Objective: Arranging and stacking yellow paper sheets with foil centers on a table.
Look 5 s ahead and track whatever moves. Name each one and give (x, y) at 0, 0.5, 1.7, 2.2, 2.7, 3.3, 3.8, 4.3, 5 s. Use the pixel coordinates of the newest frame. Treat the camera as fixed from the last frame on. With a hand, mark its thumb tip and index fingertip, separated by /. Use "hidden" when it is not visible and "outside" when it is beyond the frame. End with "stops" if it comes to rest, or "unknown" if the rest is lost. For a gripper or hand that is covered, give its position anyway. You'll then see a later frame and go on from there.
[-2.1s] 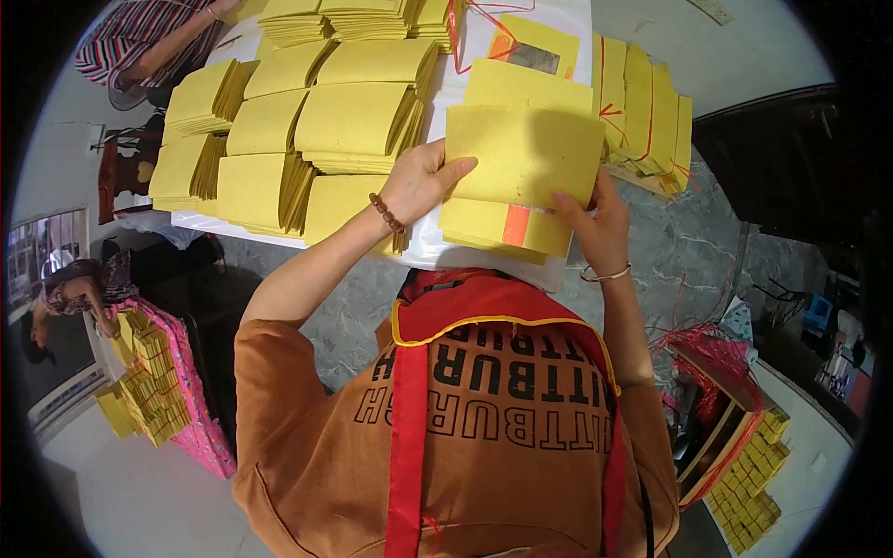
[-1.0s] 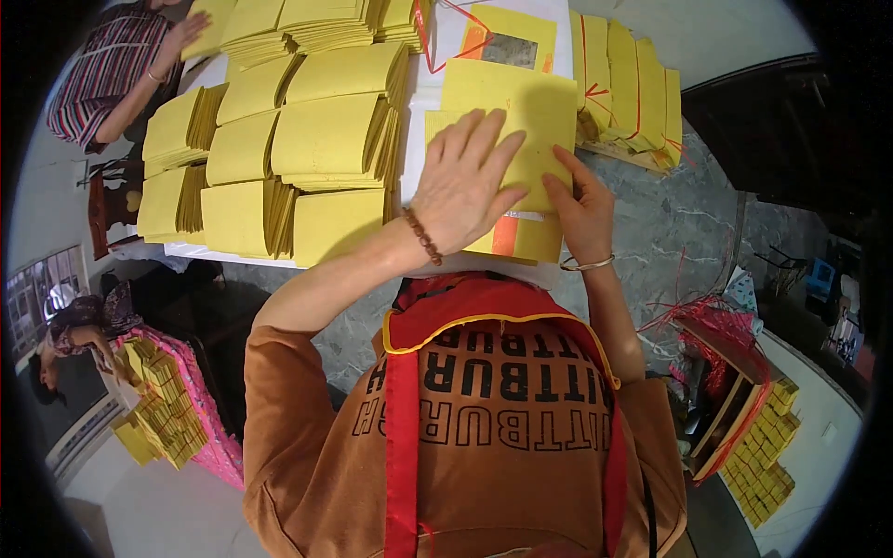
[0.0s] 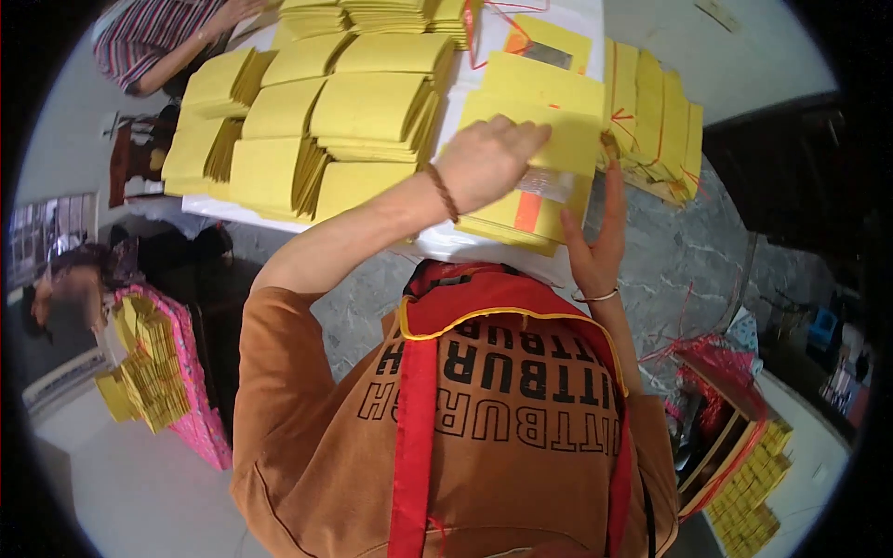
folded yellow paper sheets: (527, 135) (375, 196) (360, 189) stops
yellow paper sheets with foil center: (537, 191) (537, 191) (537, 191) (537, 146) stops
left hand: (516, 167)/(538, 127) (368, 223)/(380, 191) (394, 177)/(400, 163) (498, 213)/(512, 197) (506, 186)/(523, 178) (501, 182)/(525, 156) (494, 182)/(542, 135) (468, 165)/(507, 148) (491, 147)/(488, 145)
right hand: (568, 211)/(600, 170) (555, 220)/(554, 191) (556, 221)/(557, 194) (578, 206)/(565, 193) (563, 216)/(566, 189) (569, 203)/(571, 181) (582, 210)/(585, 172) (576, 201)/(576, 184) (576, 185)/(587, 162)

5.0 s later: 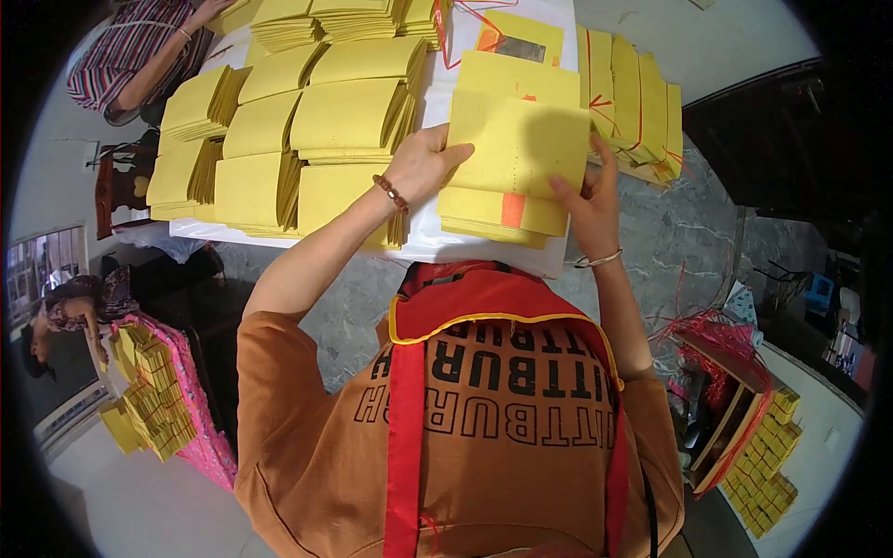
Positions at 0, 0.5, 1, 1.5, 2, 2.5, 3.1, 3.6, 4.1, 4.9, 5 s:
yellow paper sheets with foil center: (518, 145) (511, 151) (512, 152) (517, 149) (518, 141) (412, 187) (354, 196) (348, 210) stops
stack of folded yellow paper: (255, 194) (255, 194) (255, 194) (255, 194) (255, 194) (255, 194) (255, 194) (255, 194) (279, 194) (270, 194) (269, 195)
left hand: (470, 145)/(467, 143) (468, 157)/(465, 152) (473, 140)/(462, 96) (522, 187)/(530, 142) (528, 202)/(541, 156) (399, 210)/(406, 176) (370, 225)/(370, 194) (299, 250)/(290, 235) (295, 219)/(296, 212) (263, 221)/(269, 211) (264, 219)/(269, 210)
right hand: (558, 175)/(566, 151) (551, 181)/(559, 152) (552, 179)/(561, 155) (543, 201)/(567, 166) (549, 209)/(551, 172) (605, 186)/(602, 152) (382, 257)/(363, 229) (295, 232)/(279, 204) (298, 223)/(284, 168) (293, 196)/(290, 159) (293, 196)/(290, 161)

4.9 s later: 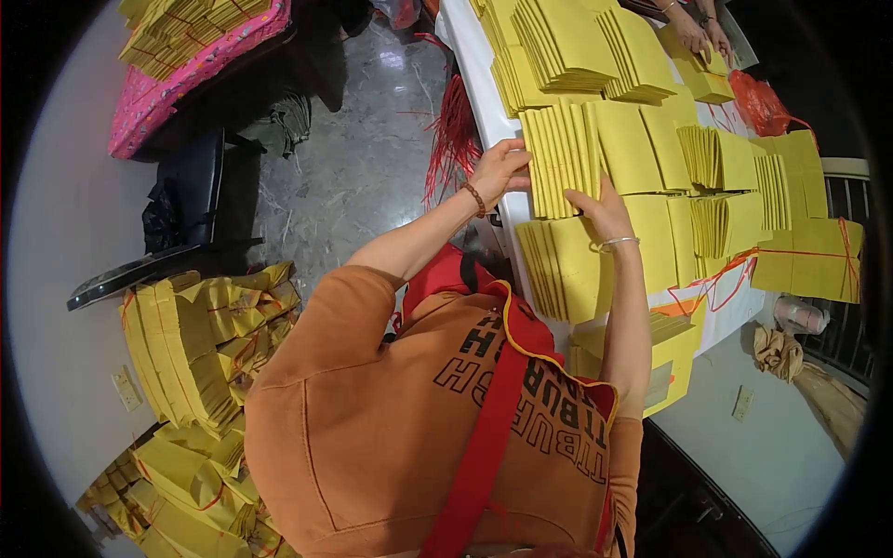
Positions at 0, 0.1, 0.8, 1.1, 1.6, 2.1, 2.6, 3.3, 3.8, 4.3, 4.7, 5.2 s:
stack of folded yellow paper: (562, 159) (561, 159) (559, 157) (559, 155) (560, 155) (550, 152) (552, 153) (546, 153) (533, 145) (592, 223) (709, 237) (663, 246)
left hand: (526, 149)/(528, 145) (529, 151)/(529, 146) (533, 152)/(509, 111) (531, 151)/(520, 119) (551, 157)/(516, 113) (522, 161)/(502, 132) (535, 132)/(502, 119) (539, 138)/(489, 126) (512, 122)/(500, 115) (589, 194)/(597, 152) (664, 257)/(693, 156) (602, 262)/(658, 207)
right hand: (568, 192)/(586, 165) (568, 192)/(585, 166) (565, 189)/(583, 164) (567, 187)/(585, 163) (568, 188)/(584, 164) (524, 187)/(573, 162) (534, 185)/(576, 164) (536, 259)/(560, 233) (530, 258)/(556, 230) (648, 262)/(642, 223) (669, 267)/(724, 258) (636, 264)/(690, 268)

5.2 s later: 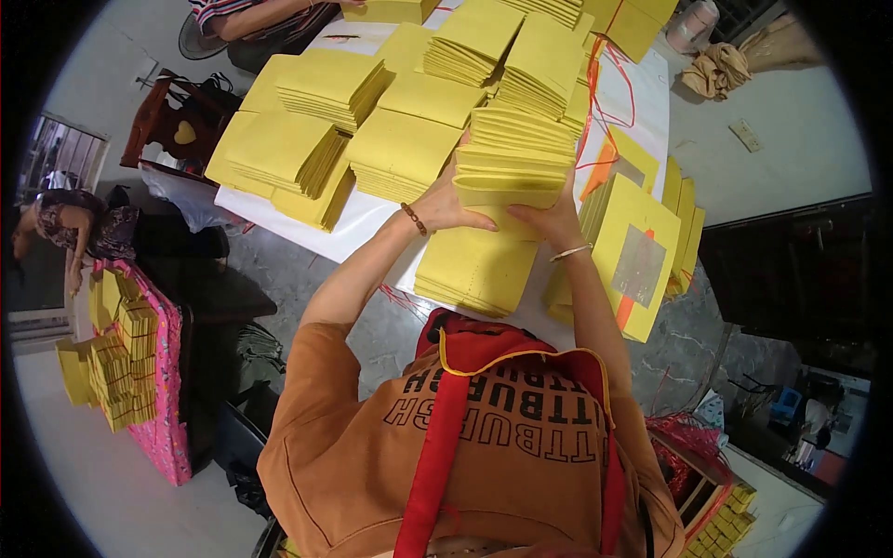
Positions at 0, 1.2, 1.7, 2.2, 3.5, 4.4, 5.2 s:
yellow paper sheets with foil center: (477, 265) (477, 265) (477, 265) (477, 265) (473, 258) (463, 254) hidden
stack of folded yellow paper: (513, 165) (422, 90) (429, 91) (436, 92) (428, 101) stops
stack of folded yellow paper: (474, 273) (474, 273) (474, 273) (474, 273) (471, 266) (455, 264) (413, 234)
left hand: (489, 238)/(479, 143) (392, 89)/(402, 86) (402, 76)/(394, 62) (422, 101)/(420, 83) (433, 250)/(407, 245) (426, 241)/(398, 222) (368, 239)/(356, 213)
right hand: (506, 212)/(555, 146) (447, 71)/(428, 86) (453, 89)/(443, 100) (518, 115)/(503, 108) (506, 291)/(513, 252) (484, 269)/(490, 249) (449, 225)/(424, 232)

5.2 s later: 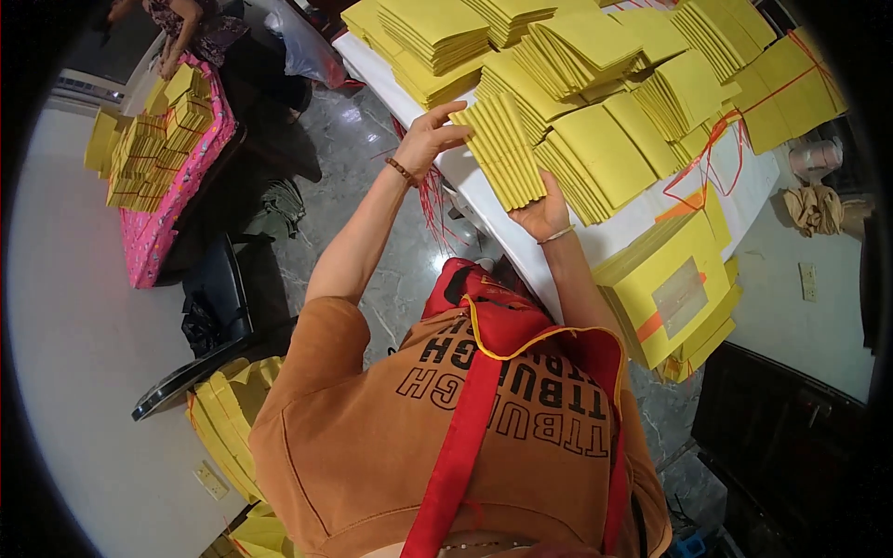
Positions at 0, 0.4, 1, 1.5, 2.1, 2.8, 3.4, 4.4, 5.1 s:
stack of folded yellow paper: (504, 152) (497, 152) (484, 141) (474, 134) (479, 125) stops
left hand: (466, 127)/(465, 106) (470, 124)/(462, 110) (437, 122)/(424, 125) (456, 120)/(407, 119) (477, 129)/(461, 102) (629, 302)/(631, 291) (632, 288)/(627, 282) (630, 301)/(647, 298) (636, 303)/(654, 303)
right hand: (538, 166)/(512, 158) (534, 166)/(509, 162) (501, 161)/(531, 148) (471, 162)/(513, 135) (673, 325)/(673, 301) (673, 341)/(658, 327) (684, 354)/(663, 321) (652, 332)/(661, 319) (660, 338)/(669, 322)

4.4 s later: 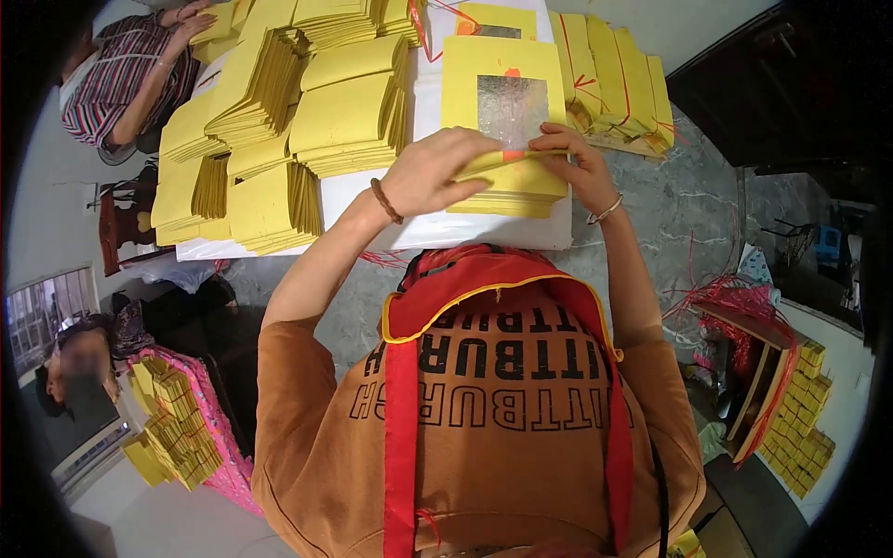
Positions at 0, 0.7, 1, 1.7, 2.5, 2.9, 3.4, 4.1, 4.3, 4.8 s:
yellow paper sheets with foil center: (505, 112) (505, 111) (510, 112) (513, 124) (503, 111) (502, 110) (504, 102) (498, 108) (484, 99) (246, 215)
left hand: (475, 176)/(488, 154) (483, 170)/(495, 151) (473, 155)/(480, 128) (452, 141)/(446, 139) (450, 129)/(437, 143) (450, 124)/(436, 142) (519, 141)/(531, 97) (526, 160)/(535, 125) (525, 141)/(522, 106) (258, 230)/(259, 200)
right hand: (543, 163)/(536, 145) (551, 160)/(542, 140) (549, 153)/(547, 128) (551, 164)/(548, 152) (542, 141)/(551, 113) (543, 133)/(551, 110) (542, 129)/(549, 110) (558, 168)/(555, 129) (603, 127)/(606, 95) (592, 125)/(581, 107)

